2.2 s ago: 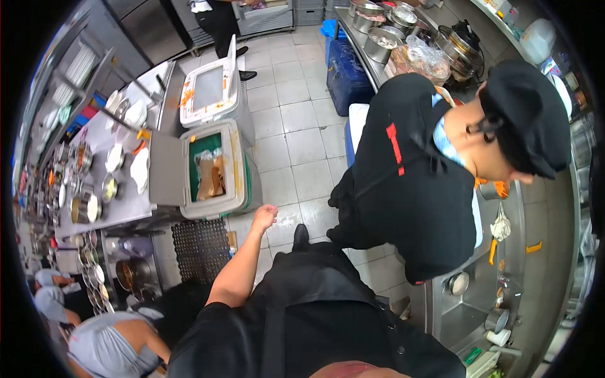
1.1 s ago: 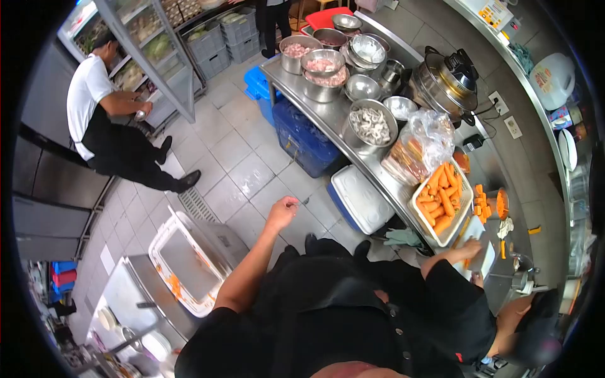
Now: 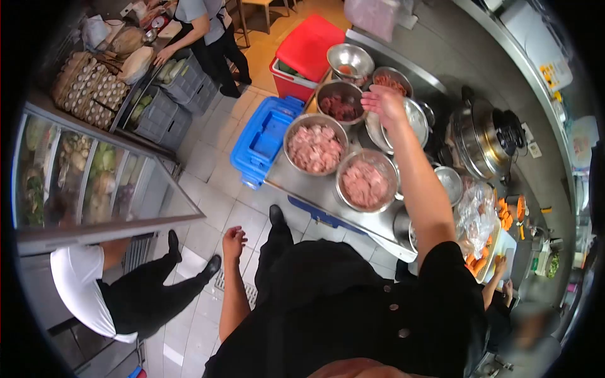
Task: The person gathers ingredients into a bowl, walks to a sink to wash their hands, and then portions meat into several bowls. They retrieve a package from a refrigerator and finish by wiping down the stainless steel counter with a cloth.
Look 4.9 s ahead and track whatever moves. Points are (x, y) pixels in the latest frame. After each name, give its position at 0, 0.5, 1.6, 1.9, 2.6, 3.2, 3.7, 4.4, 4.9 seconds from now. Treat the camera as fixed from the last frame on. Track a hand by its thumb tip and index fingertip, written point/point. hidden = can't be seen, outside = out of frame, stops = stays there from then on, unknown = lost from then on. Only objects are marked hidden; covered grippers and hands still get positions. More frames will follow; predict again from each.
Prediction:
steel mixing bowl: (350, 62) (326, 59) (280, 93) (315, 90) (272, 96) (277, 97) (283, 94) (271, 114) (198, 193)
portion of raw red meat slices: hidden hidden (337, 66) (312, 95) (272, 99) (276, 99) (280, 98) (263, 118) (195, 203)
left hand: (240, 230)/(241, 225) (245, 109)/(247, 105) (267, 96)/(268, 94) (301, 96)/(305, 91) (258, 106)/(258, 101) (261, 107)/(263, 99) (269, 104)/(270, 97) (257, 128)/(259, 119) (191, 214)/(187, 203)
right hand: (375, 84)/(368, 85) (342, 68)/(341, 69) (333, 65)/(330, 61) (326, 85)/(321, 76) (340, 117)/(343, 114) (337, 115)/(337, 111) (328, 69)/(326, 69) (272, 126)/(265, 123) (192, 198)/(188, 197)

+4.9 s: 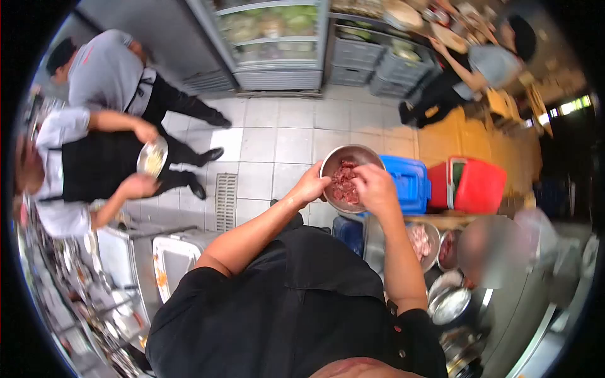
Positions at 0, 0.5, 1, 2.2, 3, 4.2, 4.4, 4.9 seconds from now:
steel mixing bowl: (352, 177) (214, 153) (167, 152) (99, 139) (66, 160) (51, 227) stops
portion of raw red meat slices: (345, 182) (215, 160) (170, 156) (100, 142) (67, 162) (52, 226) stops
left hand: (329, 179)/(334, 165) (188, 174)/(190, 169) (143, 199)/(146, 198) (79, 193)/(80, 196) (69, 213)/(66, 218) (62, 205)/(63, 209) (62, 206)/(63, 210) (51, 213)/(52, 217)
right hand: (353, 183)/(352, 177) (245, 147)/(247, 144) (191, 142)/(193, 140) (110, 133)/(112, 132) (73, 153)/(73, 153) (50, 223)/(51, 223) stops

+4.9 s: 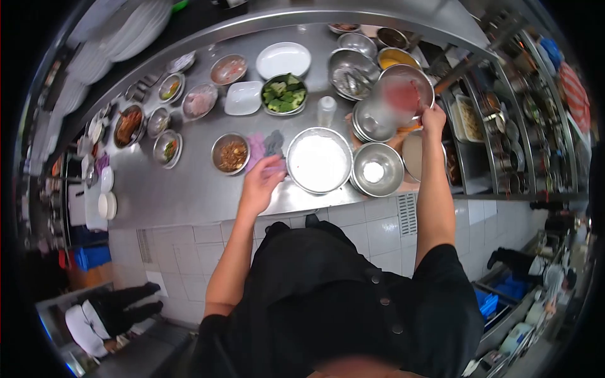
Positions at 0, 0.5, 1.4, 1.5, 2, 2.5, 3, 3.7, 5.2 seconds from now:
steel mixing bowl: (406, 92) (263, 167) (302, 147) (302, 146) (248, 158) (205, 135) (199, 107) (194, 76) (194, 76)
portion of raw red meat slices: (402, 96) (263, 174) (296, 150) (294, 149) (246, 168) (210, 140) (204, 110) (198, 77) (198, 77)
purple cloth: (260, 157) (260, 157) (260, 157) (260, 157) (260, 157) (260, 157) (260, 157) (260, 157) (251, 179)
left hand: (282, 171)/(278, 155) (244, 183)/(240, 171) (275, 167)/(268, 151) (275, 166)/(268, 148) (225, 176)/(223, 161) (183, 147)/(181, 144) (177, 73)/(179, 72) (197, 143)/(198, 141) (194, 252)/(190, 246)
right hand: (423, 102)/(422, 106) (319, 174)/(317, 173) (298, 153)/(290, 140) (290, 154)/(281, 138) (242, 164)/(236, 161) (208, 116)/(208, 110) (386, 135)/(386, 137) (407, 152)/(411, 155) (247, 174)/(248, 174)

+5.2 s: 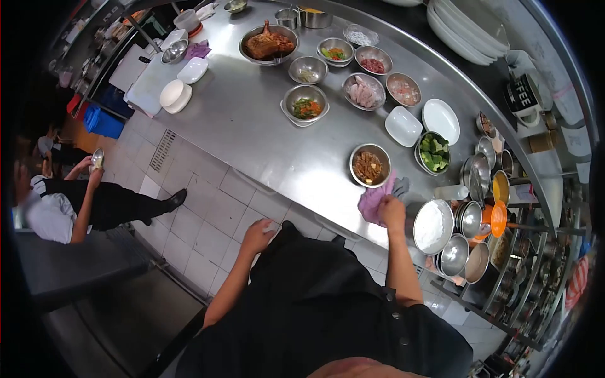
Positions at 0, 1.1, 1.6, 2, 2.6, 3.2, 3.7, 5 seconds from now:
steel bowl with pink and white residue: (404, 90) (411, 76) (174, 188) (124, 221) (95, 211) (77, 136) (78, 97) hidden
glass refrigerator door: hidden (49, 215) (49, 215) (49, 215) (49, 215) (49, 215) (43, 205) (31, 181)
left hand: (275, 230)/(270, 219) (233, 298)/(233, 300) (179, 281)/(179, 281) (135, 254)/(136, 254) (148, 288)/(151, 291) (36, 211)/(34, 218) unknown
right hand: (385, 200)/(384, 199) (415, 90)/(411, 95) (178, 193)/(179, 190) (122, 217)/(124, 216) (92, 205)/(93, 204) (75, 137)/(77, 137) (76, 97)/(77, 98) (42, 153)/(41, 155)

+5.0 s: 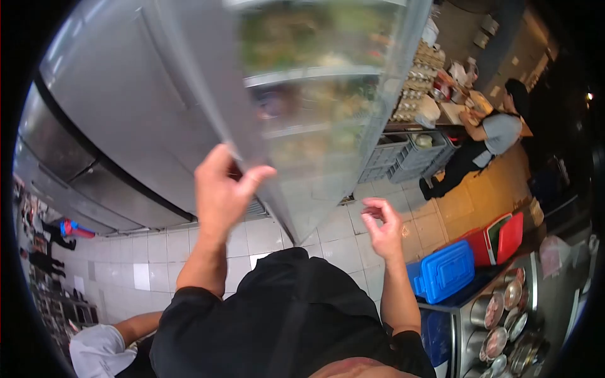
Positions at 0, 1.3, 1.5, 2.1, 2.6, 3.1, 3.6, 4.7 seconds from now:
glass refrigerator door: (312, 104) (449, 106) (461, 137) (467, 153) (470, 157) (478, 152) (476, 147) (469, 127)
left hand: (275, 166)/(253, 154) outside outside outside outside outside outside outside
right hand: (363, 213)/(369, 199) (466, 241)/(476, 244) (467, 245)/(475, 247) (464, 241)/(480, 243) (470, 239)/(483, 240) (474, 236)/(487, 238) (478, 236)/(490, 238) (448, 197)/(477, 208)

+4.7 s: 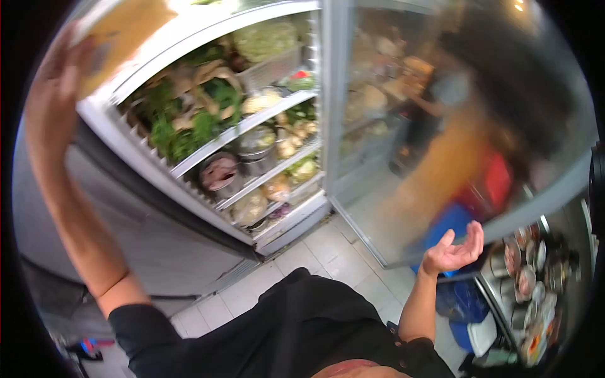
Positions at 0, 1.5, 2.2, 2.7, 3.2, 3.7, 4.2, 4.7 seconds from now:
glass refrigerator door: (449, 137) (449, 137) (449, 137) (451, 229) (419, 222) (369, 215) (309, 204) (249, 193)
flat white food package: hidden (390, 216) (389, 232) (373, 333) outside outside outside hidden
left hand: (82, 44)/(83, 28) (108, 70)/(116, 55) (138, 58)/(144, 47) (408, 310)/(422, 314) (401, 287)/(408, 281) (368, 314)/(372, 308) (418, 355)/(418, 352) outside
right hand: (448, 226)/(481, 227) (393, 222)/(397, 210) (412, 242)/(418, 230) (376, 359)/(384, 361) outside outside (290, 375)/(282, 370) (268, 289)/(264, 279)

